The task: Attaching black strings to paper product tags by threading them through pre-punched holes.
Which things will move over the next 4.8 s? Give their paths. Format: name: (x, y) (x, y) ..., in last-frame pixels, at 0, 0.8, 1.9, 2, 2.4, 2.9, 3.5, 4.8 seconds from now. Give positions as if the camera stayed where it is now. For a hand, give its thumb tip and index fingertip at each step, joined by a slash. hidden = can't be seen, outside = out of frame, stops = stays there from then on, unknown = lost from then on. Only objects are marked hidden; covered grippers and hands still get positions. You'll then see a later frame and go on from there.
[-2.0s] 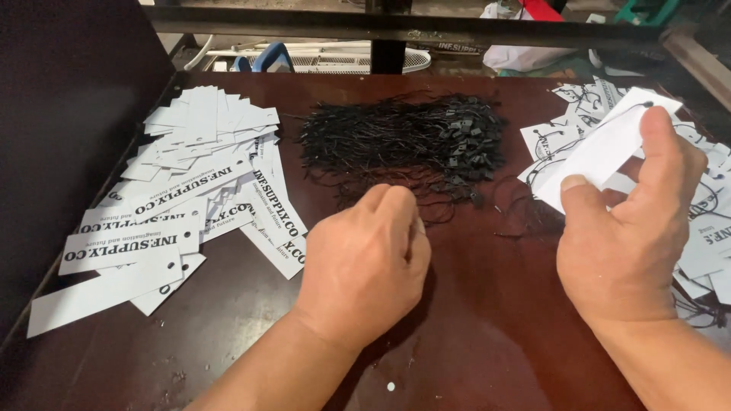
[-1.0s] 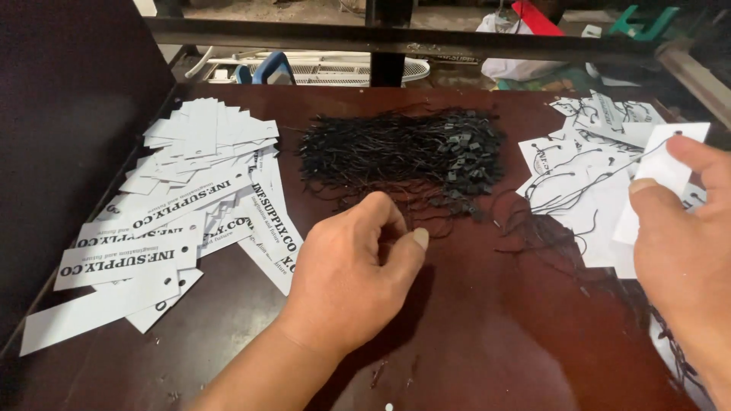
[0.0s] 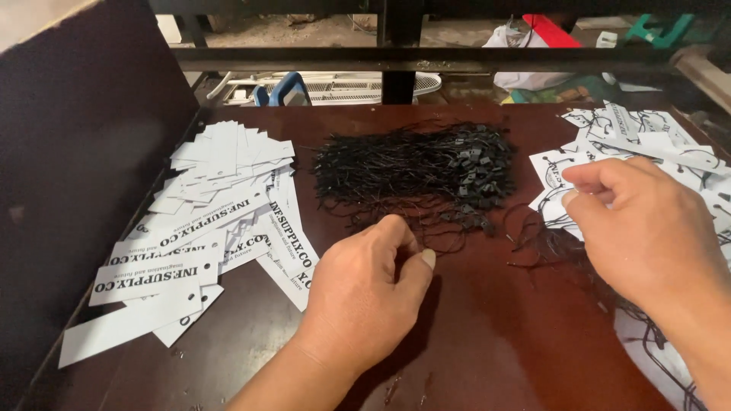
black string with plastic fastener: hidden hidden hidden hidden (469, 232) (481, 216) (522, 217) (474, 233)
left hand: (423, 253)/(401, 269) (318, 207)/(299, 192) (264, 204)/(257, 192) (266, 201)/(259, 180) (418, 197)/(411, 199) (462, 232)/(480, 170) (415, 189)/(414, 197) (469, 230)/(470, 220)
right hand: (586, 197)/(571, 182) (537, 225)/(517, 213) (486, 243)/(472, 224) (487, 240)/(476, 227) (487, 225)/(489, 230) (496, 220)/(488, 215) (539, 207)/(534, 197) (479, 251)/(479, 201)

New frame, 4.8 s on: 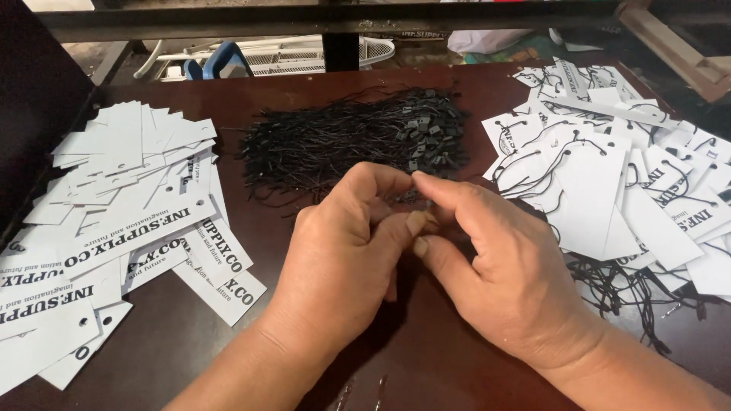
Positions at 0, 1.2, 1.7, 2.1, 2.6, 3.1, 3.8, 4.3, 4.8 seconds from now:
black string with plastic fastener: (420, 217) (422, 213) (410, 220) (418, 220) (437, 226) (440, 225) (441, 226) (438, 227) (434, 218)
white paper tag with punched hole: (124, 136) (124, 136) (124, 136) (124, 136) (124, 136) (128, 129) (146, 133) (256, 134) (414, 198)
left hand: (414, 215)/(416, 203) (406, 214)/(417, 213) (412, 215)/(423, 163) (404, 201)/(404, 159) (163, 168)/(136, 144) (152, 149)/(89, 159) (141, 159)/(105, 165) (211, 137)/(220, 137) (390, 160)/(390, 146)
right hand: (427, 237)/(423, 181) (438, 213)/(443, 225) (418, 234)/(416, 217) (427, 224)/(428, 230) (441, 206)/(443, 218) (442, 207)/(442, 219) (443, 207)/(443, 219) (439, 206)/(440, 218) (437, 211)/(444, 227)

